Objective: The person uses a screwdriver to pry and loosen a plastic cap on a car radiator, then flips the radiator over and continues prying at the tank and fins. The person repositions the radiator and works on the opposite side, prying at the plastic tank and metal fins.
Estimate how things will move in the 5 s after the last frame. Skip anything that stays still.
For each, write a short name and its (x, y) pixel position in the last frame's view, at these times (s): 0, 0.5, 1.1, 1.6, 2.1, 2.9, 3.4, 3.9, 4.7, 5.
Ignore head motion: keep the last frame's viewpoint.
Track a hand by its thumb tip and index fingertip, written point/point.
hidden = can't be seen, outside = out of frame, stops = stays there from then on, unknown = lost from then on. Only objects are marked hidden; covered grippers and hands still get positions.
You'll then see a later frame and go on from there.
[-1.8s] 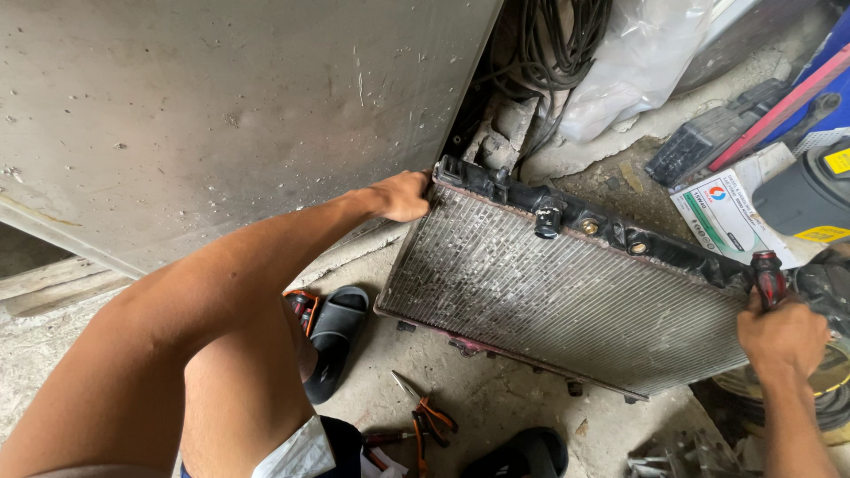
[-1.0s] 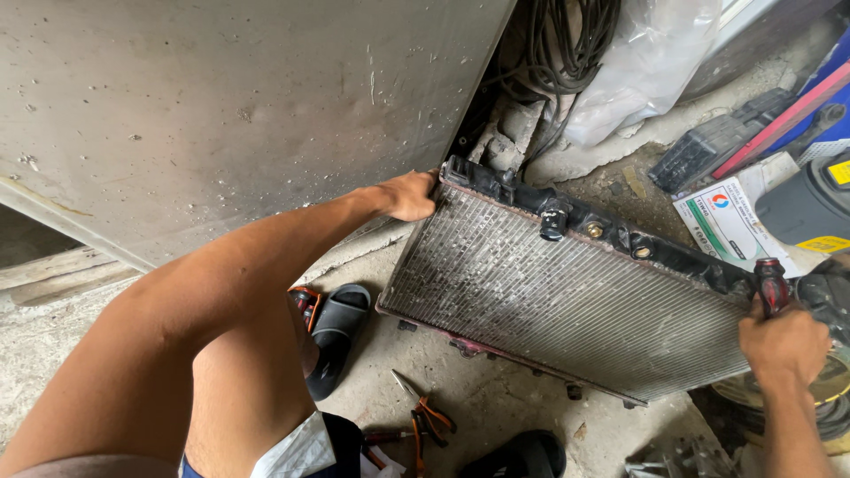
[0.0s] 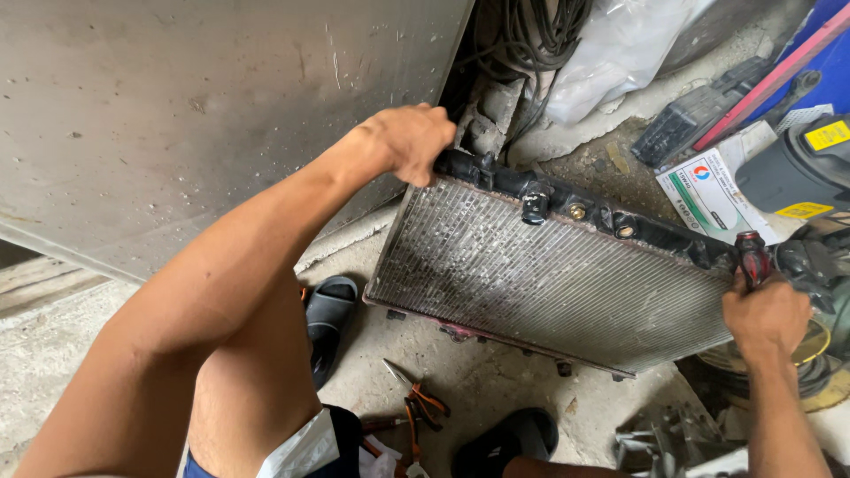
car radiator with black plastic tank: (566, 268) (567, 270) (565, 271) (566, 270) (568, 270) (568, 270) (568, 272) (566, 271) (577, 280) (592, 277)
screwdriver with red and black handle: (757, 274) (760, 279) (761, 279) (761, 278) (762, 278) (763, 278) (762, 279) (761, 277) (786, 302) (810, 340)
left hand: (417, 173)/(426, 155) (419, 178)/(423, 160) (497, 166)/(475, 142) (513, 150)/(479, 157) (522, 155)/(456, 184) (521, 155)/(457, 186) (521, 156)/(455, 189) (518, 156)/(455, 188) (492, 216)/(454, 192) (507, 196)/(486, 158)
right hand: (738, 276)/(758, 292) (740, 279)/(762, 297) (739, 278)/(760, 297) (740, 278)/(761, 294) (742, 278)/(761, 294) (742, 278)/(765, 294) (742, 278)/(766, 298) (741, 275)/(763, 294) (759, 284)/(757, 310) (778, 314)/(775, 325)

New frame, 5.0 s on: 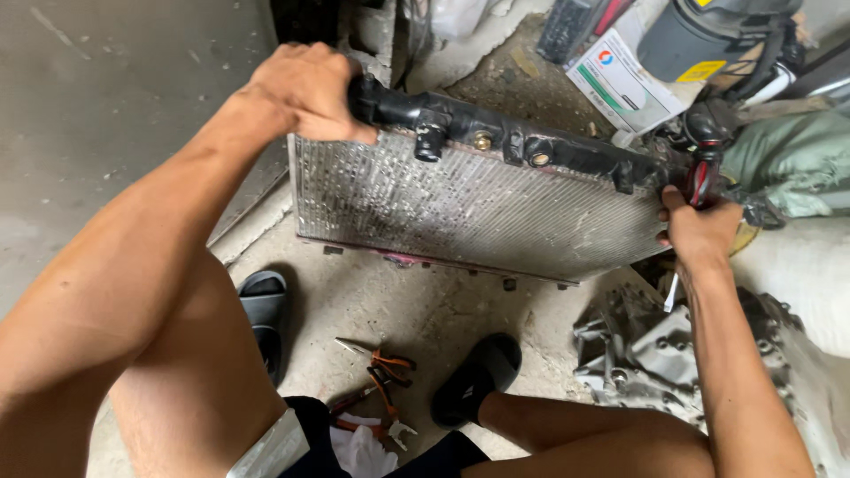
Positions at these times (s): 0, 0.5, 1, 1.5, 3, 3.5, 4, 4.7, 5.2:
car radiator with black plastic tank: (489, 203) (504, 203) (500, 207) (502, 215) (539, 238) (514, 218) (487, 227) (564, 233) (583, 255)
screwdriver with red and black handle: (699, 206) (716, 246) (699, 264) (699, 277) (690, 297) (684, 302) (666, 315) outside outside
left hand: (371, 141)/(336, 101) (383, 115)/(380, 63) (380, 108)/(379, 65) (376, 104)/(383, 60) (438, 112)/outside (466, 80)/(439, 42) (471, 78)/outside (650, 256)/(626, 201) (718, 283)/(682, 218)
right hand: (668, 189)/(668, 201) (678, 233)/(684, 241) (666, 251)/(666, 253) (664, 256)/(666, 262) (666, 279)/(660, 285) (658, 286)/(653, 295) (647, 288)/(637, 290) outside outside

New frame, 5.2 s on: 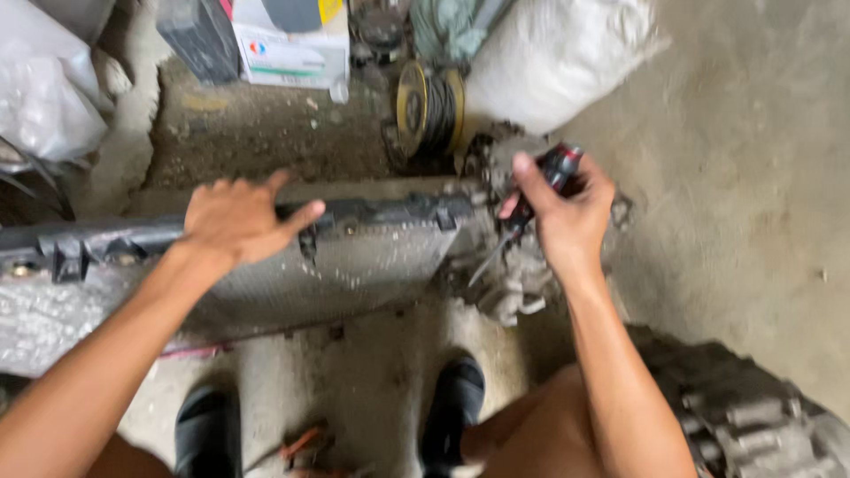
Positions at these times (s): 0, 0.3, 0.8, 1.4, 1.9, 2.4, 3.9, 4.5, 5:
car radiator with black plastic tank: (219, 279) (239, 292) (198, 288) (197, 282) (195, 284) (202, 282) (192, 299) (198, 289) (201, 290)
screwdriver with red and black handle: (530, 203) (566, 236) (478, 187) (482, 210) (473, 213) (474, 212) (485, 194) (460, 165) (487, 165)
left hand: (325, 207)/(284, 175) (364, 218)/(304, 231) (394, 230)/(341, 230) (406, 256)/(371, 231) (406, 255)/(374, 231) (406, 251)/(374, 229) (400, 198)/(378, 217) (395, 201)/(379, 209) (398, 209)/(380, 217)
right hand: (527, 151)/(536, 170) (593, 173)/(569, 204) (533, 120)/(503, 165) (549, 172)/(507, 190) (533, 174)/(499, 209) (540, 175)/(508, 211) (542, 122)/(506, 158) (506, 77)/(493, 116) (552, 81)/(529, 128)

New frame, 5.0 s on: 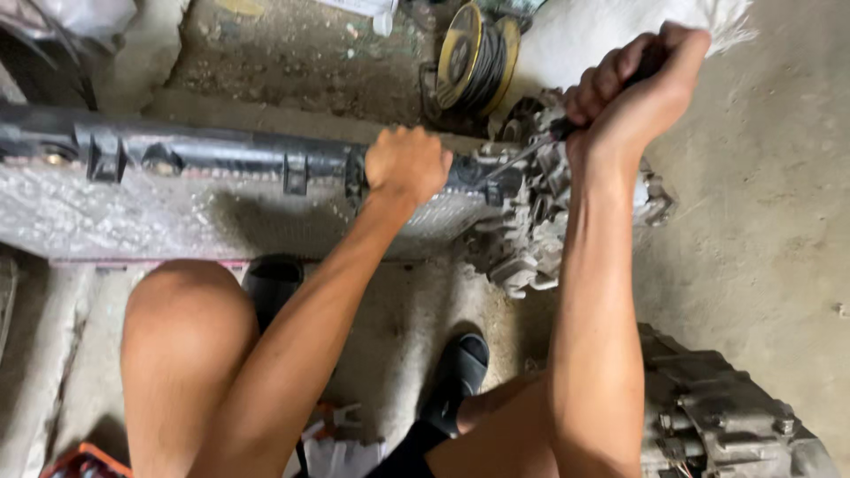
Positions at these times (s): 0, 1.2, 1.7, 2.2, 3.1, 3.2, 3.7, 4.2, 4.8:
screwdriver with red and black handle: (568, 125) (538, 121) (543, 153) (532, 170) (539, 129) (539, 142) (530, 131) (542, 146) (541, 171)
right hand: (672, 42)/(627, 92) (613, 25)/(590, 67) (646, 96)/(600, 130) (623, 135)/(577, 159) (639, 38)/(596, 81) (635, 68)/(594, 106) (621, 36)/(584, 82) (643, 69)/(597, 111) (641, 127)/(593, 152)

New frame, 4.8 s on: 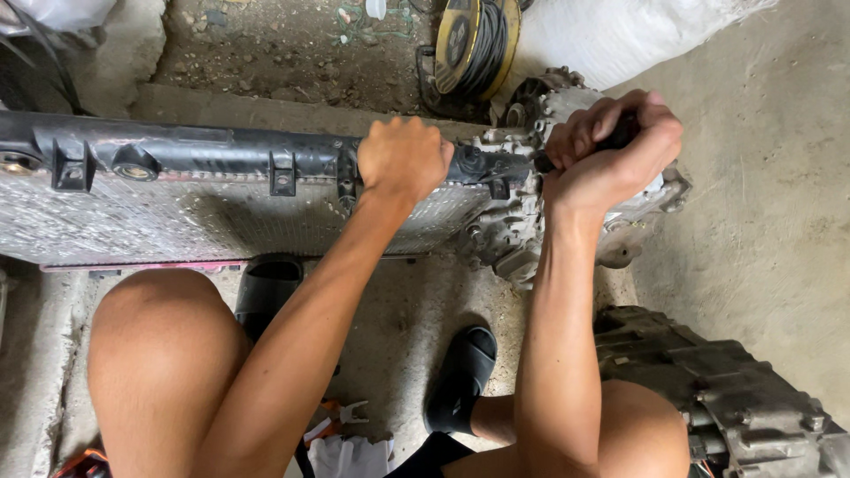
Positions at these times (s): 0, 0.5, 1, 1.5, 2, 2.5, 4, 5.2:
screwdriver with red and black handle: (550, 159) (542, 145) (544, 108) (529, 127) (534, 105) (539, 159) (539, 150) (556, 118)
right hand: (665, 106)/(608, 136) (637, 69)/(581, 113) outside/(599, 52) (620, 21)/(574, 80) outside/(580, 33) (649, 112)/(595, 144) (654, 80)/(597, 118) (693, 21)/(620, 67)

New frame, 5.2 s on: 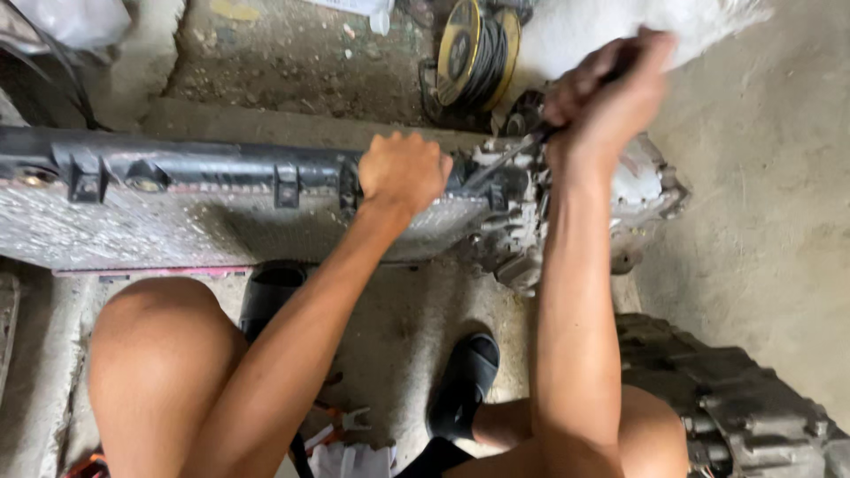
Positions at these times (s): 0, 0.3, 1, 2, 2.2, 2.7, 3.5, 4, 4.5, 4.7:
car radiator with black plastic tank: (235, 206) (252, 207) (266, 201) (263, 209) (272, 207) (291, 201) (290, 204) (282, 199) (271, 208) (273, 204)
screwdriver with red and black handle: (550, 129) (605, 172) (594, 176) (615, 150) (603, 167) (605, 173) (600, 177) (579, 132) (568, 123) (587, 145)
left hand: (447, 158)/(423, 169) (443, 149)/(414, 161) (440, 144)/(409, 166) (443, 149)/(411, 171) (472, 133)/(437, 137) (519, 169)/(455, 176) (482, 146)/(452, 160) (482, 147)/(455, 167) (485, 161)/(463, 171) (481, 154)/(457, 170)
right hand: (679, 35)/(610, 79) (734, 137)/(669, 156) (690, 148)/(633, 170) (732, 87)/(678, 123) (708, 128)/(656, 153) (694, 143)/(637, 169) (688, 154)/(627, 179) (648, 72)/(596, 114) (652, 15)/(613, 68) (682, 82)/(628, 118)

